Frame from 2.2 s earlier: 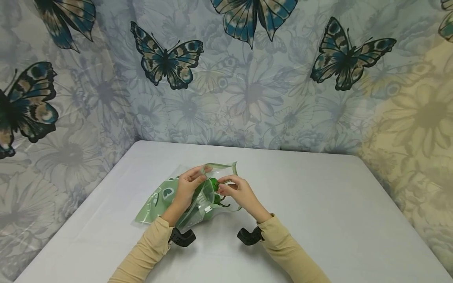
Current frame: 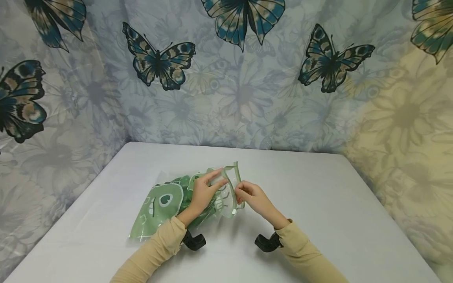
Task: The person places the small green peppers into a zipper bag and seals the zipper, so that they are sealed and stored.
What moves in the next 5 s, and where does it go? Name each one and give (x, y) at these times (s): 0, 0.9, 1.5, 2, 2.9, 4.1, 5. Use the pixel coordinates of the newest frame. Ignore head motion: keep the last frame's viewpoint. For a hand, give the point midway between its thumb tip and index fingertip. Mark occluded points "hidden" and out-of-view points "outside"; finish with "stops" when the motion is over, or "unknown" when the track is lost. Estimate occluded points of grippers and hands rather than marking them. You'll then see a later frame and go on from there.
clear zipper bag with green monster print: (187, 202) (195, 205) (195, 206) (193, 207) (196, 206) stops
left hand: (231, 176) (242, 227) (244, 242) (245, 242) (248, 240) (250, 244) (250, 245)
right hand: (240, 193) (253, 219) (245, 229) (243, 202) (250, 208) (254, 235) (253, 218)

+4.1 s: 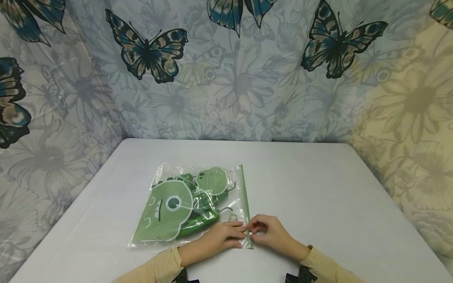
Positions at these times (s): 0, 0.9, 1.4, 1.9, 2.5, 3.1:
right hand: (256, 233) (255, 215) (253, 205) (252, 195) (250, 183) (250, 171)

